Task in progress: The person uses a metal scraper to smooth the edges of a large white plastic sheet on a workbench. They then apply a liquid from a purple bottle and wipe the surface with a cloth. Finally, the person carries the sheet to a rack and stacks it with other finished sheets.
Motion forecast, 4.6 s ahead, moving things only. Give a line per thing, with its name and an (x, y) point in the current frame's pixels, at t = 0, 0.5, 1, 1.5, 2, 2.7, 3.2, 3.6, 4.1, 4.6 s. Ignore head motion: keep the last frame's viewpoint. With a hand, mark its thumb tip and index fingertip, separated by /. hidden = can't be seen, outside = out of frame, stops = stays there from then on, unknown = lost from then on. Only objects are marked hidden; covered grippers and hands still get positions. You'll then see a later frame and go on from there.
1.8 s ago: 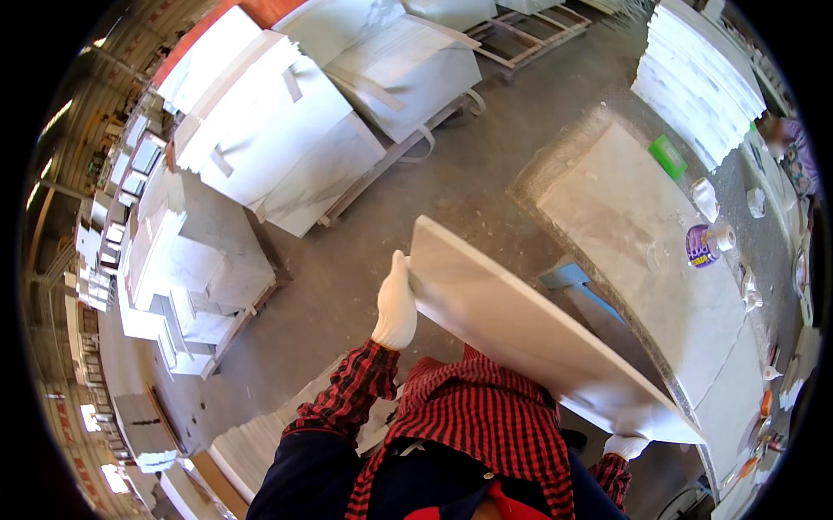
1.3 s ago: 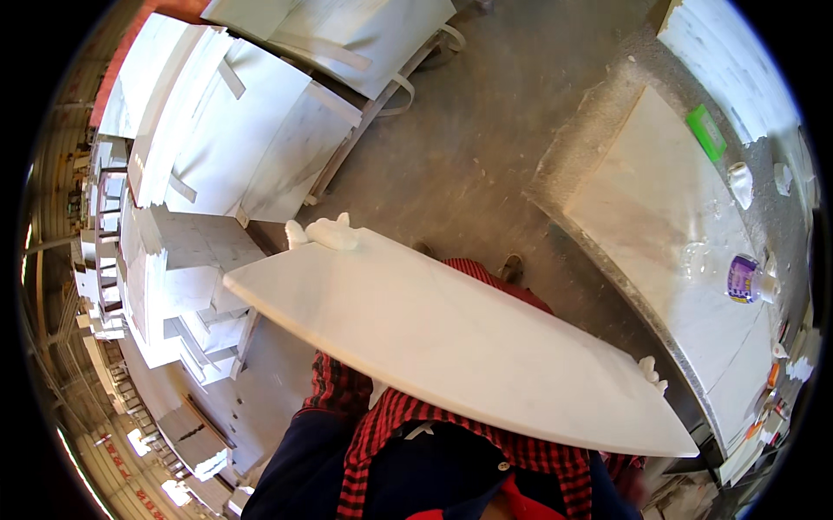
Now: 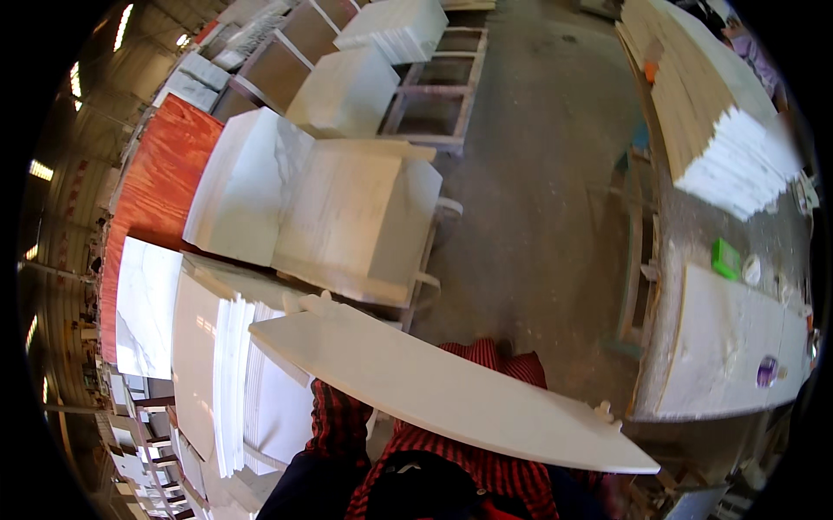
plain white marble slab: (449, 390) (445, 274) (447, 171) (468, 124) (424, 78) (378, 58) (367, 72) (366, 92) (369, 108) (375, 114)
left hand: (299, 303)/(314, 289) (324, 183)/(340, 171) (318, 133)/(338, 130) (320, 150)/(336, 145) (315, 123)/(325, 118) (307, 126)/(312, 119) (334, 128)/(338, 115) (344, 143)/(344, 133) (346, 156)/(344, 150) (344, 162)/(343, 163)
right hand: (585, 427)/(589, 432) (574, 370)/(582, 376) (611, 229)/(600, 236) (575, 125)/(580, 124) (521, 55)/(520, 60) (449, 4)/(444, 17) (401, 30)/(403, 41) (388, 52)/(392, 62) (388, 62)/(396, 71) (390, 68)/(400, 76)

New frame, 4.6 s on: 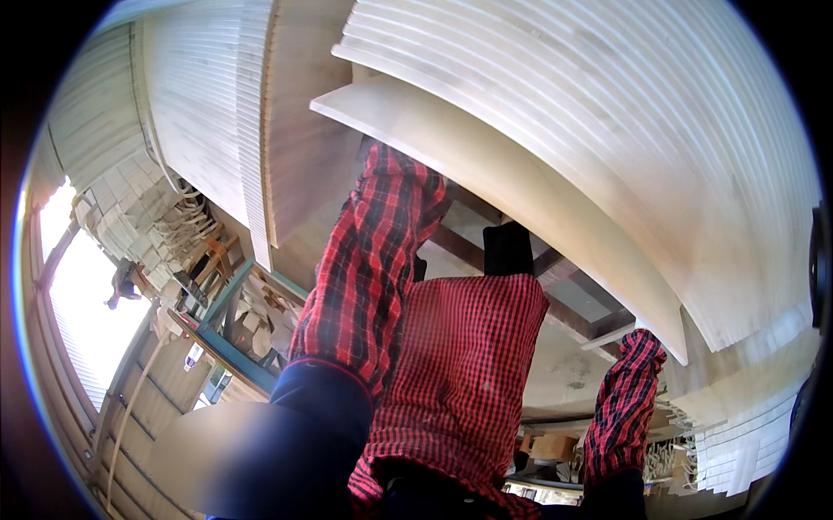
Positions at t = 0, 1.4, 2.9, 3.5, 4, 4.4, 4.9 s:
plain white marble slab: (527, 188) (532, 174) (510, 165) (556, 199) stops
left hand: (375, 62)/(403, 42) (347, 70)/(380, 50) (415, 5)/(424, 1) (420, 184)/(431, 172) (335, 347)/(349, 331) (281, 350)/(290, 341) (315, 349)/(329, 341)
right hand: (685, 279)/(665, 264) (682, 291)/(698, 276) (721, 309)/(712, 292) (621, 319)/(598, 291) (542, 365)/(534, 341) (421, 354)/(438, 342) (317, 293)/(345, 279)

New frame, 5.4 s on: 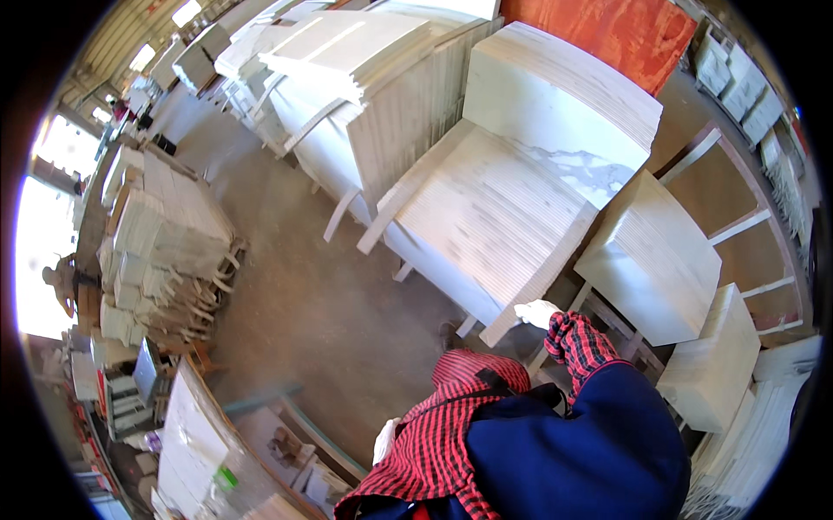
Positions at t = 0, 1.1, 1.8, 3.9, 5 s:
white marble slab with grey veins: (547, 130) (547, 130) (547, 130) (485, 211) (334, 253)
left hand: (397, 425)/(400, 421) (322, 278)/(327, 284) (370, 240)/(374, 250) (384, 152)/(402, 151) (205, 297)/(229, 288)
right hand: (517, 308)/(524, 317) (499, 317)/(496, 327) (640, 180)/(632, 195) (629, 287)/(619, 277) (479, 148)/(466, 154)

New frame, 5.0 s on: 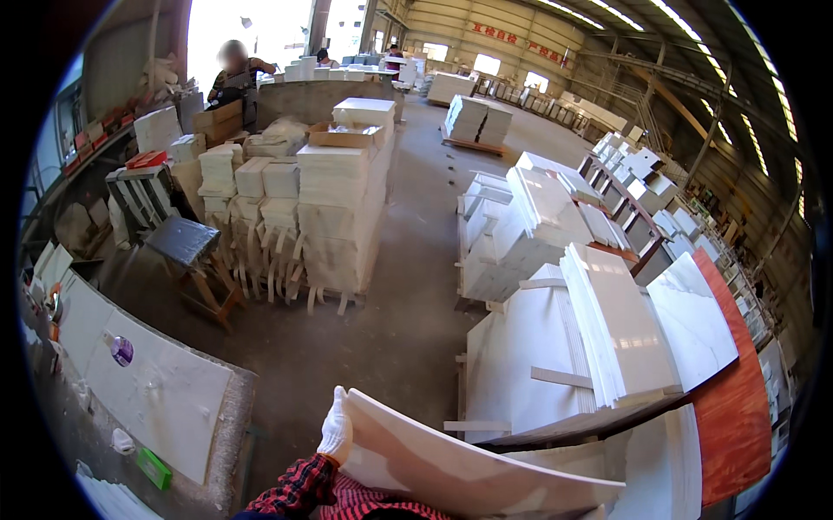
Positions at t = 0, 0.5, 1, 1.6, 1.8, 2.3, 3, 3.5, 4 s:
white marble slab with grey veins: (462, 471) (411, 414) (401, 331) (320, 276) (288, 264) (233, 261) (185, 256) (156, 276) (138, 308)
left hand: (340, 388)/(358, 396) (266, 350)/(284, 354) (289, 301)/(291, 309) (228, 298)/(232, 304) (206, 294)/(209, 302) (177, 317)/(178, 325) (155, 323)/(163, 346) (150, 336)/(158, 359) (154, 348)/(166, 368)
right hand: (603, 487)/(592, 481) (559, 404)/(541, 400) (510, 306)/(506, 316) (410, 212)/(406, 224) (371, 195)/(368, 207) (278, 187)/(277, 205) (195, 197)/(203, 214) (152, 212)/(156, 226) (108, 270)/(119, 280)

